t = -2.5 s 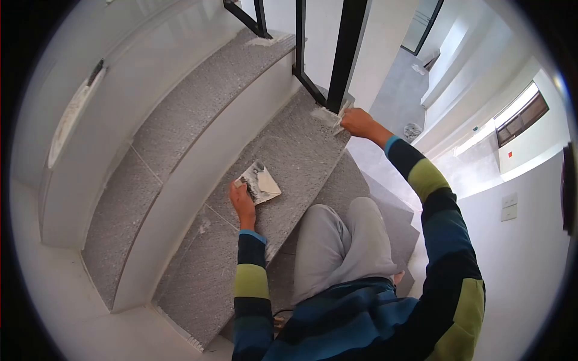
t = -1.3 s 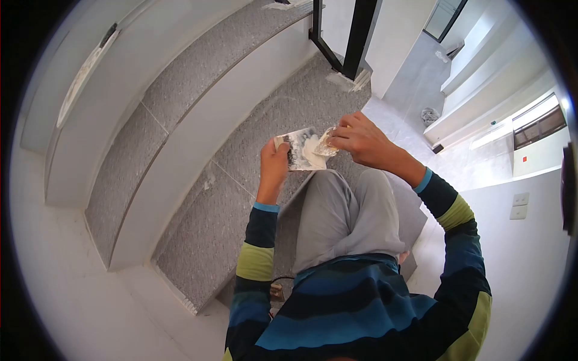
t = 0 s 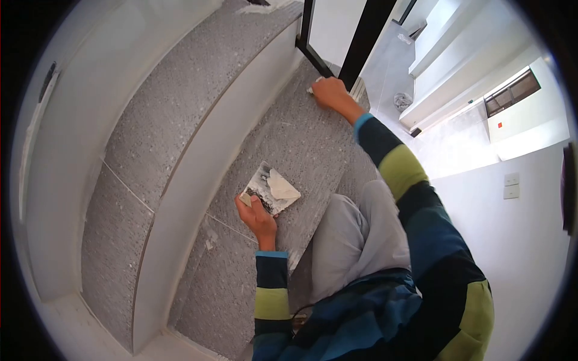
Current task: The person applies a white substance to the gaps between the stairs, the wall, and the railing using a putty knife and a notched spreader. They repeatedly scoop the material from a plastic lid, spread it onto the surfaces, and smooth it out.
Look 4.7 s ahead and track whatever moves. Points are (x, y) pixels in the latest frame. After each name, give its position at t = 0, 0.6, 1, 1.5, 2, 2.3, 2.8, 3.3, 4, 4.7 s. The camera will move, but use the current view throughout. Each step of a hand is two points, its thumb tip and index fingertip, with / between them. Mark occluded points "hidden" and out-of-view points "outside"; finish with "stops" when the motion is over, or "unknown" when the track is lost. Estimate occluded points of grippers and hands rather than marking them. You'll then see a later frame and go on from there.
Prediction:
wide metal putty knife: (270, 190) (269, 189) (270, 189) (293, 190) (232, 248) (215, 279) (215, 278) (215, 278) (232, 268) (308, 209)
yellow notched spreader: (314, 88) (316, 87) (327, 93) (332, 198) (36, 170) hidden hidden hidden hidden hidden
left hand: (252, 193)/(251, 190) (252, 192)/(252, 189) (251, 192)/(253, 189) (277, 190)/(284, 180) (216, 259)/(213, 249) (205, 288)/(196, 280) (204, 287)/(197, 278) (204, 287)/(199, 280) (219, 274)/(215, 260) (285, 204)/(291, 194)
right hand: (320, 89)/(321, 89) (327, 90)/(325, 87) (341, 94)/(343, 96) (344, 197)/(334, 189) (37, 156)/(47, 160) (33, 157)/(33, 110) (331, 94)/(320, 79) (334, 94)/(333, 91) (335, 209)/(305, 178) (361, 205)/(339, 189)

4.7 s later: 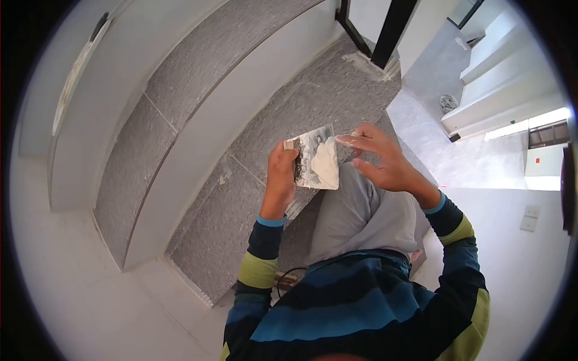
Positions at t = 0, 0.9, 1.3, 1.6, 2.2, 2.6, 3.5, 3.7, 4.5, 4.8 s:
wide metal putty knife: (313, 158) (311, 141) (312, 142) (312, 142) (347, 156) (312, 159) (205, 224) (202, 227) (197, 243) (176, 215)
yellow notched spreader: hidden hidden hidden hidden hidden hidden (73, 78) (70, 81) (180, 149) (181, 152)
round white plastic lid: (78, 77) (78, 77) (78, 77) (78, 77) (78, 77) (78, 77) (78, 74) (79, 72) (167, 125) (169, 123)
left hand: (293, 147)/(301, 141) (295, 136)/(296, 134) (297, 136)/(297, 134) (297, 137)/(297, 134) (334, 145)/(342, 142) (300, 157)/(312, 148) (194, 230)/(195, 226) (190, 232)/(192, 229) (187, 247)/(190, 241) (167, 223)/(162, 206)
right hand: (361, 161)/(340, 138) (385, 76)/(375, 63) (378, 74)/(371, 62) (391, 80)/(382, 68) (386, 178)/(373, 148) (364, 189)/(349, 160) (72, 64)/(86, 53) (78, 55)/(87, 46) (205, 117)/(204, 113) (195, 132)/(215, 101)

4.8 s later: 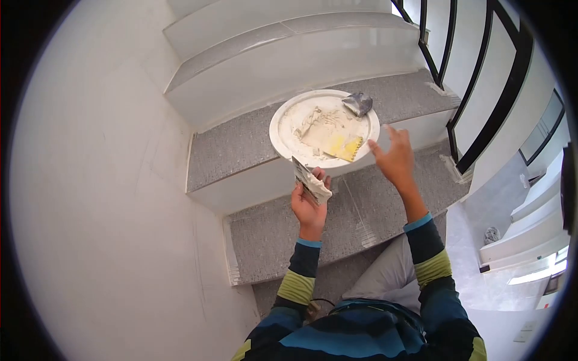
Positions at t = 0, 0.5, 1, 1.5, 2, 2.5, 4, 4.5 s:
wide metal putty knife: (311, 181) (314, 184) (317, 183) (323, 180) (354, 194) (378, 217) (445, 212) (505, 256)
yellow notched spreader: (344, 147) (342, 116) (322, 124) (339, 130) (417, 202) (395, 231) (504, 291) (509, 316)
left hand: (298, 182)/(305, 168) (300, 182)/(303, 164) (300, 183)/(302, 163) (303, 182)/(309, 166) (335, 196)/(336, 189) (365, 228)/(363, 215) (444, 204)/(449, 210) (505, 255)/(504, 260)
right hand: (368, 141)/(382, 134) (346, 116)/(346, 109) (337, 124)/(333, 123) (363, 134)/(350, 131) (418, 212)/(418, 200) (402, 232)/(399, 226) (502, 296)/(505, 293) (511, 318)/(512, 312)

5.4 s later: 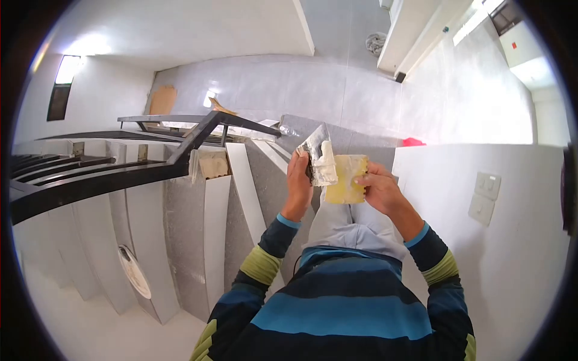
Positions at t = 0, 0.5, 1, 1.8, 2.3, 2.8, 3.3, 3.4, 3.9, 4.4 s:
wide metal putty knife: (319, 157) (274, 139) (263, 154) (286, 129) (283, 135) (266, 123) (238, 151) (236, 155) (246, 160) (228, 159)
yellow notched spreader: (347, 179) (300, 146) (283, 154) (309, 102) (312, 96) (277, 112) (234, 129) (234, 119) (234, 141) (215, 132)
left hand: (302, 150)/(311, 140) (259, 135)/(269, 126) (253, 157)/(261, 148) (274, 140)/(276, 133) (275, 144)/(273, 140) (277, 138)/(271, 134) (233, 160)/(232, 153) (229, 165)/(227, 159) (241, 170)/(238, 167) (222, 169)/(220, 164)
right hand: (357, 176)/(345, 164) (301, 138)/(293, 139) (281, 147)/(274, 150) (310, 100)/(302, 99) (315, 95)/(305, 97) (275, 106)/(268, 112) (242, 122)/(234, 130) (240, 112)/(230, 122) (239, 131)/(233, 140) (221, 122)/(213, 134)

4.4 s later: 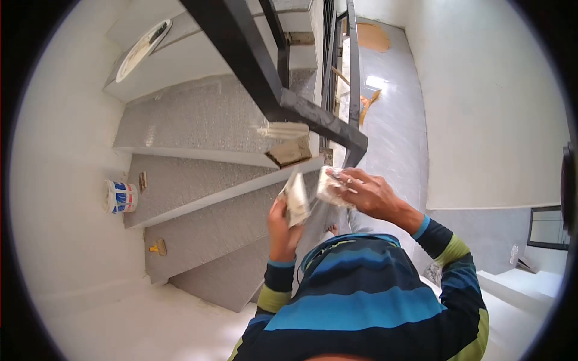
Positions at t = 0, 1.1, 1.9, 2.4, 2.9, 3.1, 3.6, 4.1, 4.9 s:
wide metal putty knife: (296, 199) (325, 158) (330, 152) (325, 160) (333, 142) (335, 134) (311, 153) (312, 163) (314, 168)
yellow notched spreader: (335, 186) (363, 113) (356, 115) (356, 118) (370, 100) (367, 98) (348, 86) (305, 96) (312, 78)
left hand: (281, 194)/(289, 184) (305, 150)/(302, 148) (309, 144)/(311, 138) (307, 151)/(305, 147) (310, 135)/(310, 132) (312, 129)/(314, 125) (291, 148)/(287, 146) (291, 160)/(289, 156) (293, 166)/(291, 160)
right hand: (350, 191)/(332, 186) (375, 118)/(364, 105) (368, 112)/(354, 104) (370, 119)/(356, 109) (376, 105)/(368, 91) (377, 103)/(365, 92) (357, 89)/(345, 78) (314, 89)/(302, 89) (324, 75)/(319, 72)

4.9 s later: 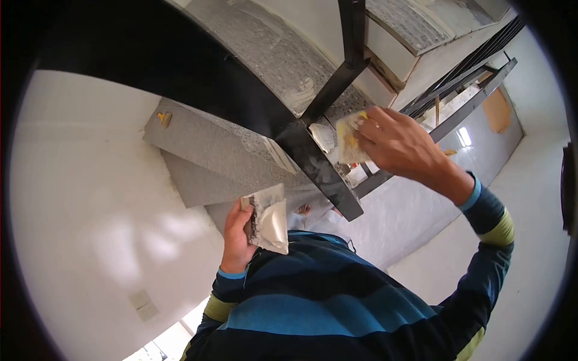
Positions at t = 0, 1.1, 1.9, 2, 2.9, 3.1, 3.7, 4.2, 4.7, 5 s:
wide metal putty knife: (266, 219) (277, 184) (245, 203) (246, 202) (288, 213) (277, 196) (263, 205) (267, 205) (267, 207) (245, 202)
yellow notched spreader: (355, 137) (366, 166) (340, 129) (330, 129) (326, 227) (347, 207) (337, 129) (353, 131) (313, 224) (350, 188)
left hand: (250, 204)/(259, 193) (266, 181)/(266, 167) (223, 197)/(233, 186) (227, 197)/(234, 189) (270, 200)/(285, 191) (261, 191)/(279, 189) (247, 198)/(257, 187) (248, 197)/(261, 186) (253, 202)/(264, 201) (231, 195)/(241, 192)
right hand: (371, 145)/(369, 138) (389, 180)/(371, 171) (358, 137)/(359, 134) (347, 135)/(344, 128) (348, 240)/(328, 223) (369, 218)/(354, 207) (349, 125)/(349, 123) (359, 151)/(362, 149) (331, 236)/(315, 223) (364, 200)/(361, 185)

